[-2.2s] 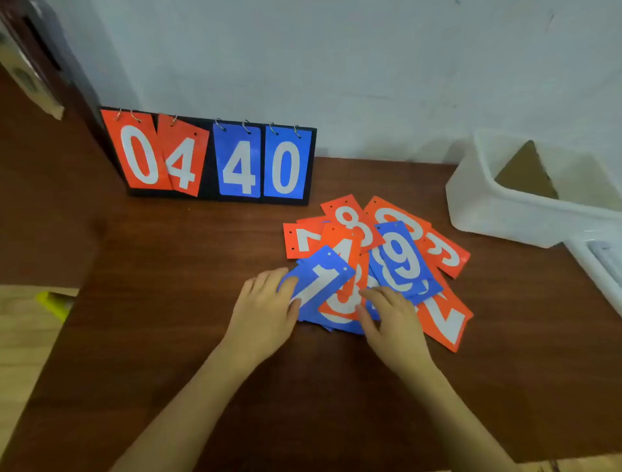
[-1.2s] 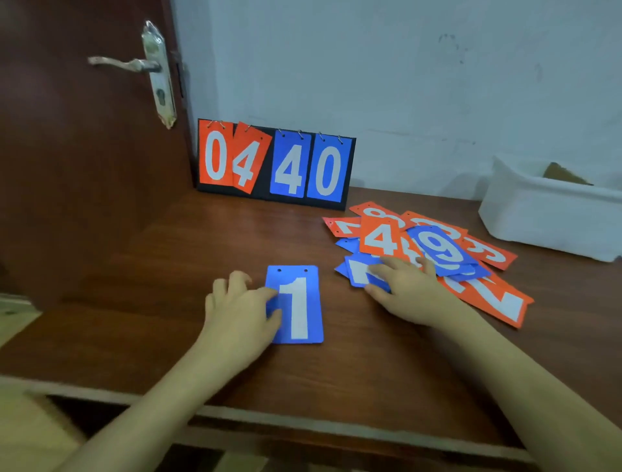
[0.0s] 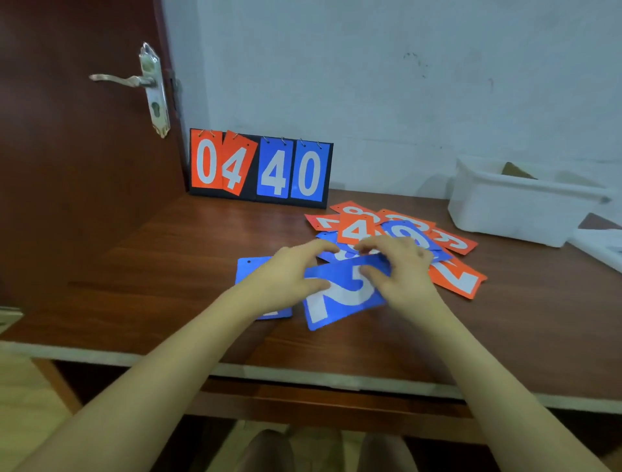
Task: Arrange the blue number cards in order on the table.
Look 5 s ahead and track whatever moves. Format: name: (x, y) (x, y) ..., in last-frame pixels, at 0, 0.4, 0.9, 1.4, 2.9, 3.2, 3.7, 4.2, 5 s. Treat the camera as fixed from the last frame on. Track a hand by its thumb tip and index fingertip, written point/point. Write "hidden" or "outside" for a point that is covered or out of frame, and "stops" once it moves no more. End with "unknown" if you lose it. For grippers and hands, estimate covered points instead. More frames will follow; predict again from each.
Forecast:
blue number 1 card: (262, 287) (236, 285) (230, 293) stops
blue number 2 card: (345, 290) (314, 297) (318, 308) stops
blue number 0 card: hidden hidden (346, 252) (358, 243) (166, 289) (145, 279) stops
blue number 9 card: (408, 235) (408, 235) (408, 235) (408, 235) (408, 235) (408, 235) (408, 235) (384, 203) (426, 215)
blue number 8 card: hidden hidden hidden hidden hidden hidden hidden (412, 235) (440, 217)
left hand: (327, 280)/(337, 254) (260, 296)/(264, 280) (330, 246)/(323, 250) (352, 228)/(348, 213) (108, 280)/(115, 270) (247, 237)/(251, 226) (401, 246)/(397, 238) (388, 204)/(389, 198) (426, 205)/(429, 215)
right hand: (361, 265)/(354, 255) (303, 308)/(301, 284) (357, 255)/(361, 263) (386, 235)/(382, 233) (132, 279)/(160, 272) (277, 236)/(285, 248) (410, 247)/(437, 248) (418, 212)/(421, 228) (445, 219)/(436, 225)

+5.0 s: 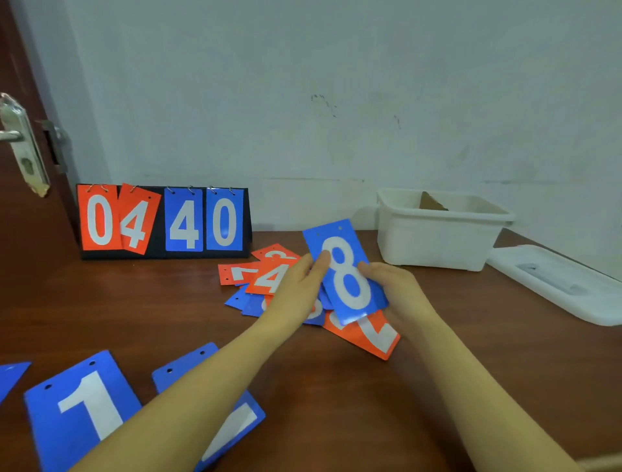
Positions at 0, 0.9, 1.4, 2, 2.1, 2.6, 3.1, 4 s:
blue number 9 card: (340, 263) (573, 365) (591, 371) stops
blue number 8 card: (345, 272) (530, 378) (541, 393) stops
blue number 7 card: hidden (349, 291) (349, 291) (344, 267) (351, 249) (355, 246) (428, 343) (465, 395)
blue number 6 card: hidden (374, 306) (361, 301) (347, 295) (341, 284) (297, 271) (418, 357) (517, 353)
left hand: (331, 258)/(336, 268) (519, 368)/(507, 341) (441, 319)/(430, 298) (312, 305)/(307, 294) (321, 291)/(309, 273) (286, 261)/(265, 239) (391, 333)/(384, 319) (451, 378)/(454, 352)
right hand: (358, 268)/(351, 273) (599, 366)/(573, 337) (463, 314)/(453, 307) (356, 283)/(366, 278) (361, 271)/(361, 267) (367, 267)/(365, 260) (449, 355)/(437, 344) (523, 347)/(528, 346)

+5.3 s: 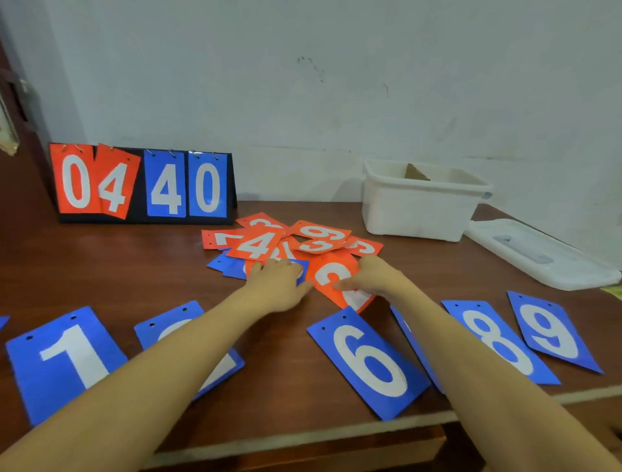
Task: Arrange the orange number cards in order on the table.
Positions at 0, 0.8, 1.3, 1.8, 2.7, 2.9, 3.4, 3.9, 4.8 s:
orange number 2 card: (340, 278) (295, 247) (297, 233) (132, 220) (161, 265) (162, 264) (162, 269) stops
orange number 1 card: hidden (354, 274) (358, 227) (179, 199) (109, 267) (107, 267) (90, 269) stops
orange number 0 card: hidden hidden (373, 266) (373, 266) (373, 266) (373, 266) (369, 266) (368, 284) (308, 221)
orange number 4 card: (257, 243) (257, 243) (257, 243) (257, 243) (257, 243) (257, 243) (257, 243) (262, 244) (275, 203)
left hand: (311, 279)/(297, 283) (290, 240)/(280, 217) (292, 223)/(298, 221) (104, 198)/(111, 192) (102, 272)/(107, 260) (105, 253)/(108, 244) (293, 254)/(296, 241) (285, 266)/(253, 254) (264, 203)/(273, 204)
right hand: (330, 285)/(353, 277) (347, 273)/(368, 272) (370, 218)/(367, 213) (149, 206)/(149, 194) (159, 247)/(167, 226) (154, 251)/(164, 245) (344, 260)/(367, 251) (341, 269)/(371, 264) (315, 201)/(310, 206)

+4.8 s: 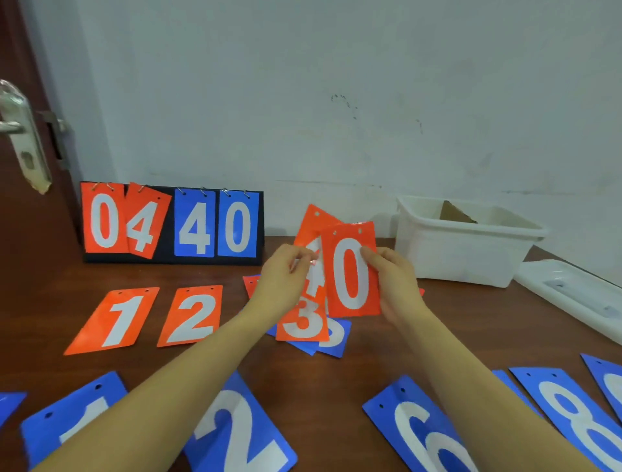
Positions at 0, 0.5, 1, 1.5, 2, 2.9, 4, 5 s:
orange number 0 card: (351, 270) (197, 281) (70, 319) (57, 320) stops
orange number 4 card: (314, 248) (227, 273) (140, 297) (259, 304) (301, 291) (268, 303) (293, 305) (293, 305)
orange number 3 card: (303, 317) (303, 317) (303, 317) hidden hidden (377, 284) (253, 311) (245, 311)
orange number 8 card: (291, 266) (291, 266) (291, 266) (291, 266) (291, 266) (291, 266) (291, 266) (351, 221)
orange number 7 card: (253, 285) (253, 285) (253, 285) (253, 285) (253, 285) (253, 285) (253, 285) (324, 250)
left hand: (306, 252)/(315, 252) (157, 278)/(154, 294) (23, 314)/(17, 305) (210, 323)/(212, 306) (285, 296)/(278, 266) (330, 309)/(330, 293) (253, 290)/(249, 272) (315, 240)/(313, 230)
right hand: (361, 249)/(357, 255) (207, 254)/(197, 262) (143, 279)/(145, 255) (263, 287)/(271, 282) (307, 277)/(309, 274) (367, 295)/(396, 279) (318, 275)/(318, 262) (360, 226)/(361, 222)

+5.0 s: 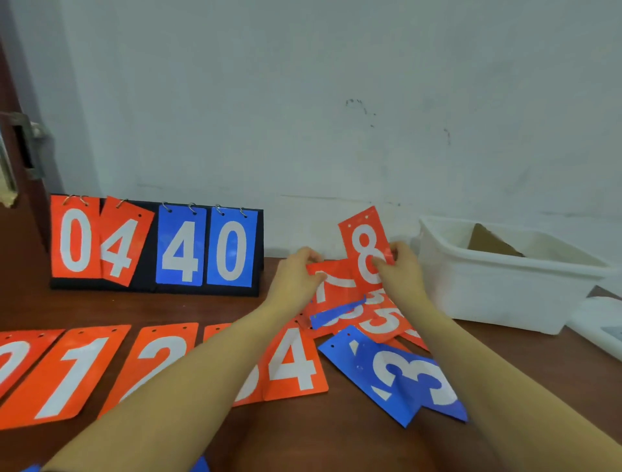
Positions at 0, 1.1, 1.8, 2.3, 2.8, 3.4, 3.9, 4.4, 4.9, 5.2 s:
blue number 3 card: (389, 370) (389, 370) (389, 370) (390, 374) (388, 359) (391, 349) (265, 462) outside outside outside
blue number 4 card: (367, 378) (367, 378) hidden hidden (378, 384) (375, 419) outside outside outside outside
orange number 8 card: (367, 249) (461, 288) (526, 372) (535, 377) stops
orange number 7 card: (333, 283) (405, 289) (454, 363) (468, 362) stops
left hand: (322, 271)/(321, 258) (408, 306)/(373, 267) (464, 357)/(427, 306) (378, 363)/(349, 332) (346, 338)/(345, 303) (343, 333)/(364, 333) outside outside outside/(269, 430) (276, 470)/(280, 422)
right hand: (378, 255)/(379, 250) (468, 300)/(466, 316) (536, 377)/(528, 353) (394, 385)/(397, 353) (398, 382)/(413, 348) (380, 378)/(396, 353) outside outside/(452, 464) outside outside/(382, 459)

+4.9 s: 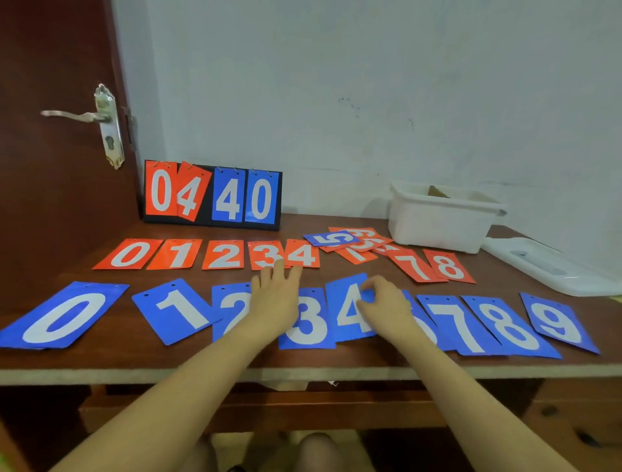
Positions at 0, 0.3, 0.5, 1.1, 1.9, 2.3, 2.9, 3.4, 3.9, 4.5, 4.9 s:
blue number 4 card: (351, 308) (349, 318) (349, 318) (349, 318) (349, 318) (349, 318) (349, 318) (349, 318) (349, 318) (349, 316) (339, 316)
blue number 5 card: (331, 238) (331, 238) (331, 238) (330, 240) (312, 216) (304, 228) (377, 230) (404, 252) (392, 244) (386, 300) (416, 310)
orange number 8 card: hidden hidden hidden (340, 229) (340, 229) (339, 235) (418, 219) (453, 254) (456, 265) stops
left hand: (293, 300)/(294, 263) (299, 270)/(300, 259) (319, 242)/(317, 234) (327, 241)/(318, 224) (298, 206)/(300, 204) (291, 212)/(296, 213) (382, 225)/(376, 213) (401, 242)/(396, 230) (384, 228)/(386, 217) (362, 301)/(351, 262) (342, 314)/(349, 287)
right hand: (360, 296)/(361, 285) (351, 280)/(349, 275) (350, 244)/(347, 244) (335, 242)/(333, 230) (336, 215)/(331, 218) (333, 242)/(336, 232) (428, 223)/(426, 226) (464, 256)/(458, 254) (403, 240)/(409, 227) (405, 283)/(397, 265) (434, 294)/(428, 277)

